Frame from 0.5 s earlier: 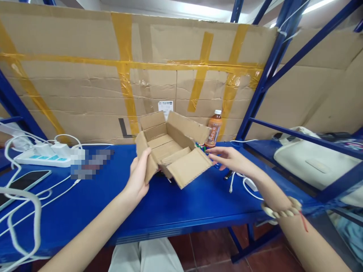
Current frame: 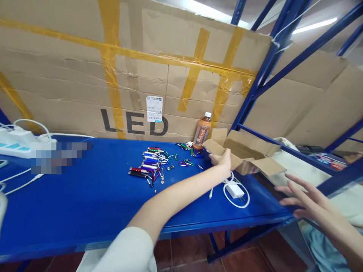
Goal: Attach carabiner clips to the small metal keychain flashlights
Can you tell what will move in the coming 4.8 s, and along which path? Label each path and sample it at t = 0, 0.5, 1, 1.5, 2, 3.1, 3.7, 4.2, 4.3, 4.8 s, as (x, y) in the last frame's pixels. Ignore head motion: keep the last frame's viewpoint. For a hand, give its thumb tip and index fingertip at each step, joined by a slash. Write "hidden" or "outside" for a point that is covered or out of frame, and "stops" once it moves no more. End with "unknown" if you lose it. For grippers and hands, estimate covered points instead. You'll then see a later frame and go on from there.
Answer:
small open cardboard box: (207, 151) (243, 154) (238, 155) stops
blue keychain flashlight: hidden hidden hidden hidden hidden (135, 168) (144, 164) (143, 167) (143, 167) (139, 164)
silver button battery: (155, 190) (155, 190) (155, 190) (155, 190) (155, 190) (141, 183) (142, 158) (136, 161) (136, 162) hidden
right hand: (287, 179)/(283, 174) (276, 189)/(279, 180) (152, 196)/(149, 189) (172, 162)/(169, 160) (195, 159)/(195, 156) (149, 189)/(147, 185) (153, 160)/(152, 159) (149, 166)/(150, 167) (149, 167)/(148, 167) (154, 166)/(156, 166)

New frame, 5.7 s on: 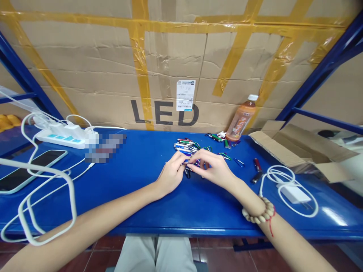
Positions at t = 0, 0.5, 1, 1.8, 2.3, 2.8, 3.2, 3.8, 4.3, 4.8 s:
silver button battery: hidden hidden (200, 167) (188, 160) hidden hidden hidden hidden hidden hidden
left hand: (184, 162)/(191, 165) (186, 161)/(184, 161) (185, 161)/(182, 165) (190, 162)/(194, 162) (190, 161)/(190, 164) (189, 162)/(187, 167) (190, 163)/(187, 169) (190, 166)/(191, 170) (191, 164)/(188, 170) (187, 164)/(182, 174)
right hand: (191, 164)/(190, 161) (200, 180)/(199, 176) (202, 169)/(200, 172) (190, 160)/(189, 161) (200, 166)/(199, 162) (209, 173)/(206, 169) (200, 161)/(195, 156) (189, 164)/(185, 157) (227, 137)/(226, 133) (240, 138)/(238, 136)

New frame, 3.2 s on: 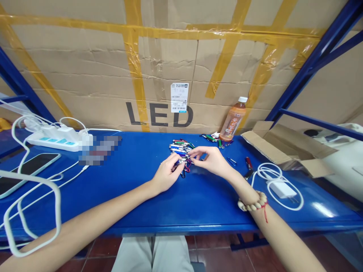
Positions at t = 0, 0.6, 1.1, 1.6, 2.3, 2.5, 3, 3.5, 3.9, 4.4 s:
small flashlight end cap: hidden hidden (203, 160) (203, 160) (197, 161) (198, 160) (197, 159) (184, 157) (185, 159) (187, 157)
left hand: (184, 162)/(182, 168) (184, 165)/(185, 170) (185, 163)/(182, 169) (181, 163)/(176, 173) (181, 166)/(176, 172) (182, 167)/(178, 168) (179, 161)/(179, 162) (182, 161)/(184, 167) (186, 165)/(188, 169) (181, 160)/(184, 160)
right hand: (193, 161)/(189, 156) (182, 164)/(179, 157) (219, 137)/(218, 134) (231, 138)/(230, 136) (198, 162)/(196, 160) (199, 161)/(198, 160) (199, 160)/(198, 159) (187, 160)/(186, 157) (183, 165)/(187, 162) (186, 160)/(186, 160)

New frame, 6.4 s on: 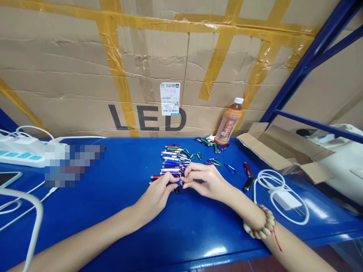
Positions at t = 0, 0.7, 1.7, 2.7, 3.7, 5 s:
blue keychain flashlight: (175, 182) (174, 181) (173, 180) (174, 185) (171, 174) (170, 174)
left hand: (174, 183)/(175, 187) (175, 181)/(179, 179) (173, 180)/(182, 176) (176, 185)/(177, 187) (172, 175)/(177, 172) (171, 175)/(177, 171)
right hand: (184, 184)/(185, 187) (178, 180)/(184, 184) (180, 183)/(180, 183) (178, 186)/(187, 188) (179, 178)/(183, 177) (183, 186)/(186, 183)

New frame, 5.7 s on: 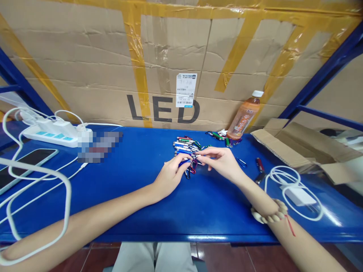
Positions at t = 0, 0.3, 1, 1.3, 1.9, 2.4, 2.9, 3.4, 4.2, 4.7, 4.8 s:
blue keychain flashlight: (185, 161) (183, 161) (187, 164) (190, 172) (183, 159) (187, 168) (185, 167) (187, 162) (185, 163) (187, 163) (189, 164)
small flashlight end cap: (196, 156) (199, 153) (195, 163) (197, 172) (189, 159) (192, 168) (191, 166) (194, 161) (191, 161) (192, 163) (193, 163)
left hand: (189, 162)/(193, 161) (187, 161)/(191, 159) (190, 165)/(194, 163) (193, 173)/(196, 170) (184, 161)/(190, 157) (188, 168)/(193, 168) (188, 167)/(191, 168) (190, 165)/(193, 158) (186, 164)/(193, 160) (187, 166)/(194, 164) (187, 166)/(194, 165)
right hand: (196, 158)/(194, 155) (200, 154)/(199, 153) (196, 164)/(196, 162) (195, 175)/(198, 169) (189, 162)/(188, 158) (192, 170)/(195, 171) (190, 166)/(195, 169) (192, 163)/(193, 164) (190, 164)/(193, 162) (193, 167)/(190, 162) (194, 167)/(190, 162)

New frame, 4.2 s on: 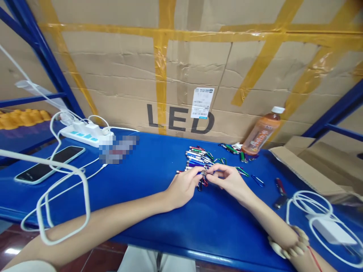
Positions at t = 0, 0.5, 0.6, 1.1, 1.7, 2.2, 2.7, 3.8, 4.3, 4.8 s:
blue keychain flashlight: (199, 174) (201, 175) (202, 176) (203, 177) (203, 181) (201, 182) (199, 179) (201, 177) (202, 178) (201, 182)
small flashlight end cap: (205, 173) (206, 175) (208, 176) (208, 177) (209, 181) (206, 183) (205, 179) (207, 175) (209, 179) (208, 182)
left hand: (200, 175)/(207, 172) (201, 178)/(208, 177) (201, 178)/(208, 178) (202, 179)/(209, 177) (204, 183)/(209, 183) (202, 184)/(206, 185) (201, 180)/(202, 182) (202, 178)/(209, 175) (203, 180)/(210, 180) (201, 184)/(203, 187)
right hand: (204, 176)/(206, 175) (208, 180)/(204, 174) (208, 180)/(205, 174) (209, 180)/(206, 178) (209, 185)/(213, 185) (205, 185)/(211, 188) (203, 183)/(208, 182) (207, 178)/(206, 172) (210, 179)/(208, 181) (209, 183)/(210, 188)

